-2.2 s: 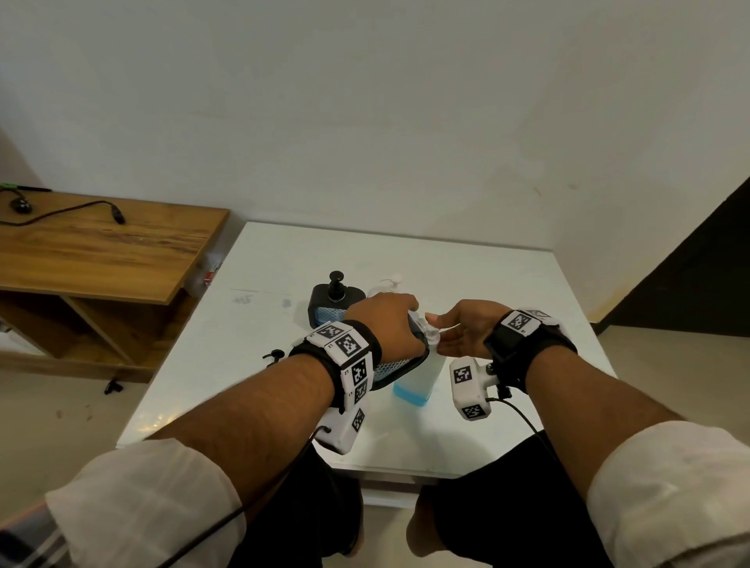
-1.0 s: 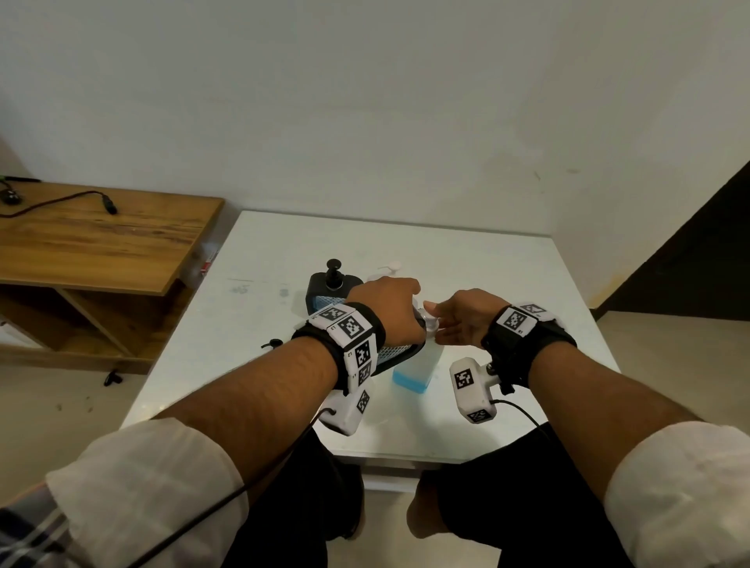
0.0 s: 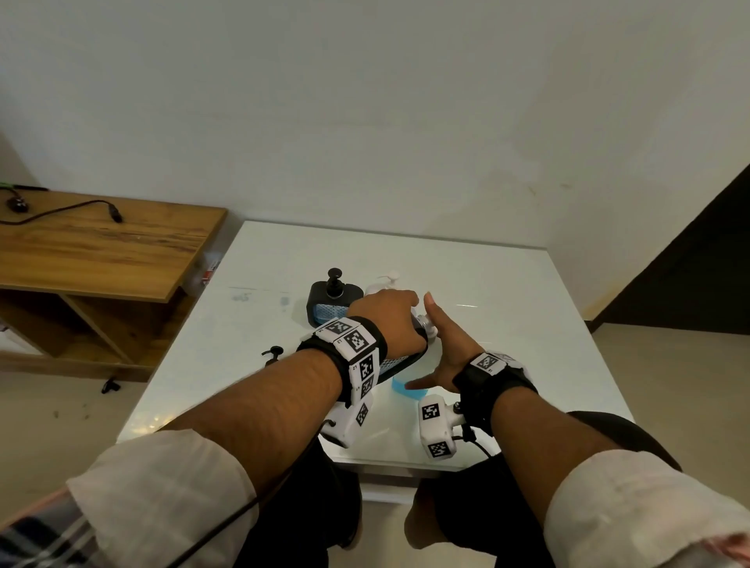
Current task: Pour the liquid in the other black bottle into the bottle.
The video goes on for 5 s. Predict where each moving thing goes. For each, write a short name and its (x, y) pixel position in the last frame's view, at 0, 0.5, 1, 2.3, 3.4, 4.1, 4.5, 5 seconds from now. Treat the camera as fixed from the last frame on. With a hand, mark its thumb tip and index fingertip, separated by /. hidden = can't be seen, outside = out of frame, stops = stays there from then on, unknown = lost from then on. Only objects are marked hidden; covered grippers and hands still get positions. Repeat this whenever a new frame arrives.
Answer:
black bottle without pump: (395, 353) (395, 354) (395, 355) (392, 356) (343, 360) (350, 358) (376, 347) (395, 352)
clear bottle without pump: (418, 369) (419, 369) (418, 366) (416, 367) (381, 367) (388, 370) (412, 361) (420, 367)
left hand: (425, 331)/(418, 299) (424, 337)/(417, 302) (423, 335)/(416, 301) (418, 338)/(412, 304) (361, 349)/(360, 312) (369, 343)/(366, 305) (399, 330)/(393, 289) (420, 337)/(413, 290)
right hand: (415, 298)/(405, 327) (420, 294)/(404, 324) (426, 294)/(402, 323) (429, 292)/(398, 326) (379, 307)/(378, 339) (383, 303)/(382, 335) (408, 295)/(403, 315) (424, 318)/(425, 322)

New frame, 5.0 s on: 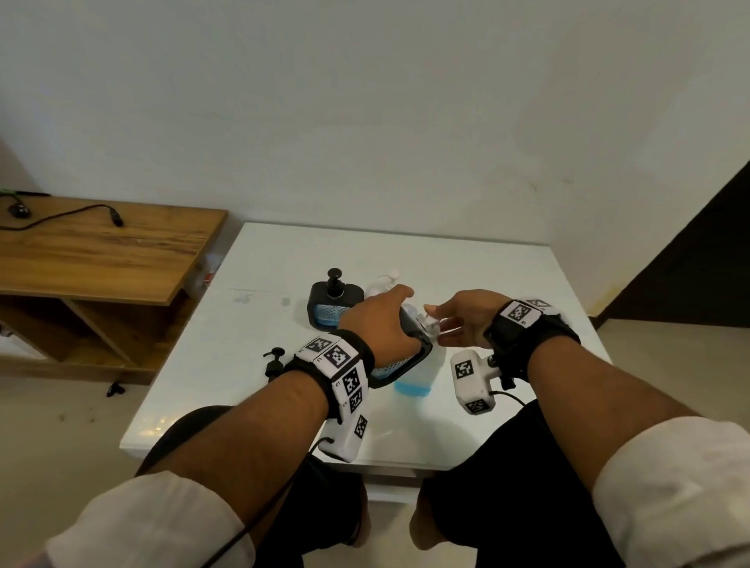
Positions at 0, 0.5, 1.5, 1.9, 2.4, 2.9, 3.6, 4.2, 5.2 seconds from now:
black bottle without pump: (396, 351) (392, 351) (394, 356) (399, 359) (394, 359) (379, 360) (373, 371) stops
clear bottle without pump: (422, 367) (422, 365) (425, 370) (429, 374) (421, 376) (409, 385) (407, 390) stops
left hand: (421, 336)/(414, 289) (416, 336)/(411, 288) (418, 343)/(415, 292) (421, 349)/(419, 297) (416, 348)/(415, 302) (401, 349)/(401, 297) (401, 364)/(398, 315) (398, 361)/(393, 306) (401, 357)/(397, 302)
right hand: (425, 317)/(426, 320) (421, 318)/(424, 324) (421, 317)/(430, 331) (427, 297)/(434, 324) (420, 318)/(426, 313) (399, 318)/(404, 328) (405, 320)/(408, 325) (406, 315)/(410, 329) (402, 300)/(413, 324)

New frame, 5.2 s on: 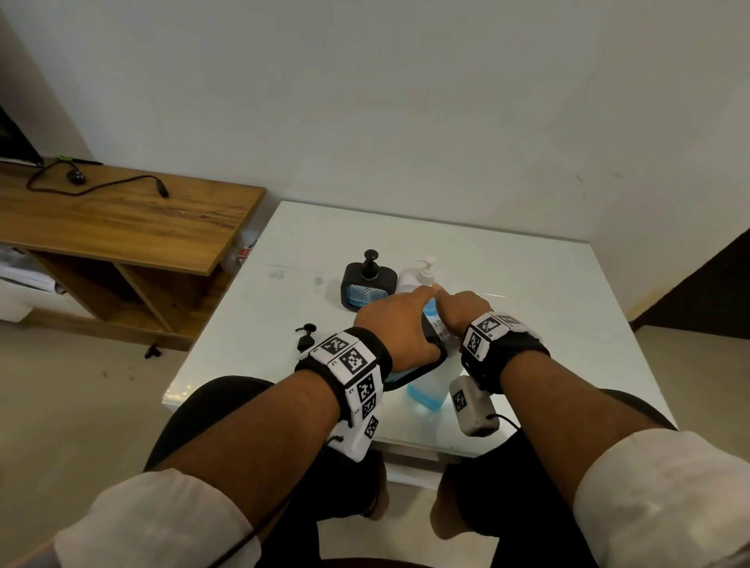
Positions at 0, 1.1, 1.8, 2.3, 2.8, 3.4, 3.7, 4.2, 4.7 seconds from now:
right hand: (440, 285)/(447, 310) (439, 286)/(447, 315) (443, 291)/(450, 322) (438, 289)/(447, 320) (438, 288)/(446, 321) (439, 291)/(447, 322) (438, 286)/(443, 316) (443, 289)/(445, 319) (464, 300)/(441, 335)

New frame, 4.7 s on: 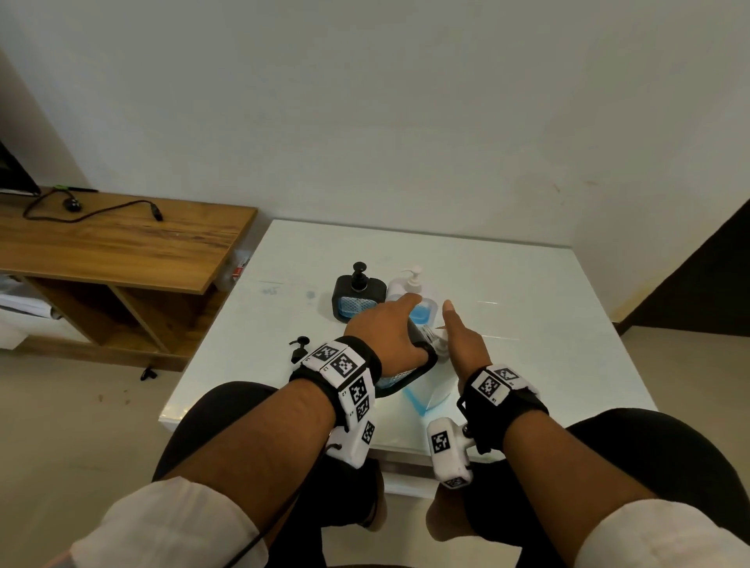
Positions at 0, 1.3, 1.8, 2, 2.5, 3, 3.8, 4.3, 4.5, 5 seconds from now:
right hand: (448, 306)/(429, 340) (430, 311)/(410, 327) (427, 317)/(406, 331) (429, 319)/(410, 330) (426, 318)/(409, 326) (427, 315)/(408, 325) stops

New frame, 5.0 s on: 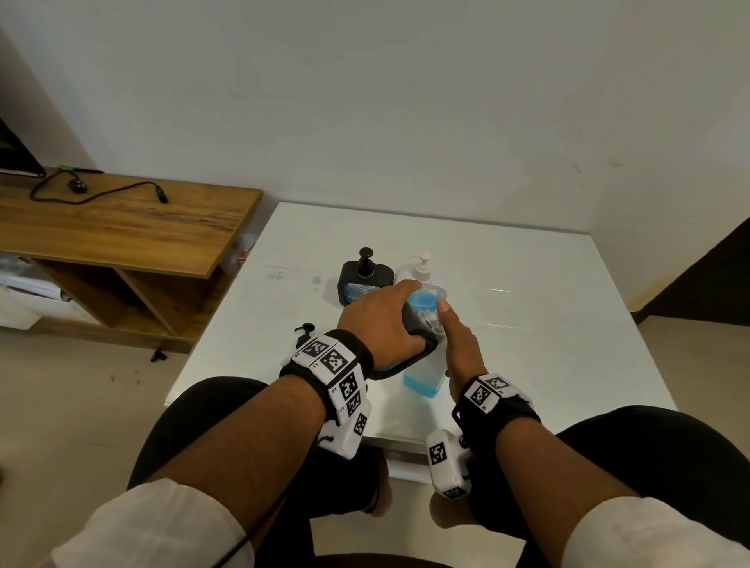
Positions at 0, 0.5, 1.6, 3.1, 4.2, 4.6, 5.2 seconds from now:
black bottle without pump: (403, 344) (400, 346) (324, 360) (346, 356) (379, 337) (381, 342) (378, 344)
clear bottle without pump: (427, 365) (426, 364) hidden (394, 361) (405, 363) stops
left hand: (426, 333)/(420, 282) (422, 336)/(413, 286) (330, 348)/(336, 319) (362, 348)/(354, 300) (401, 333)/(390, 281) (406, 338)/(394, 290) (405, 341)/(397, 291)
right hand: (439, 301)/(415, 309) (441, 298)/(420, 320) (341, 305)/(363, 337) (364, 302)/(386, 335) (412, 287)/(390, 313) (411, 300)/(400, 313) (410, 305)/(405, 314)

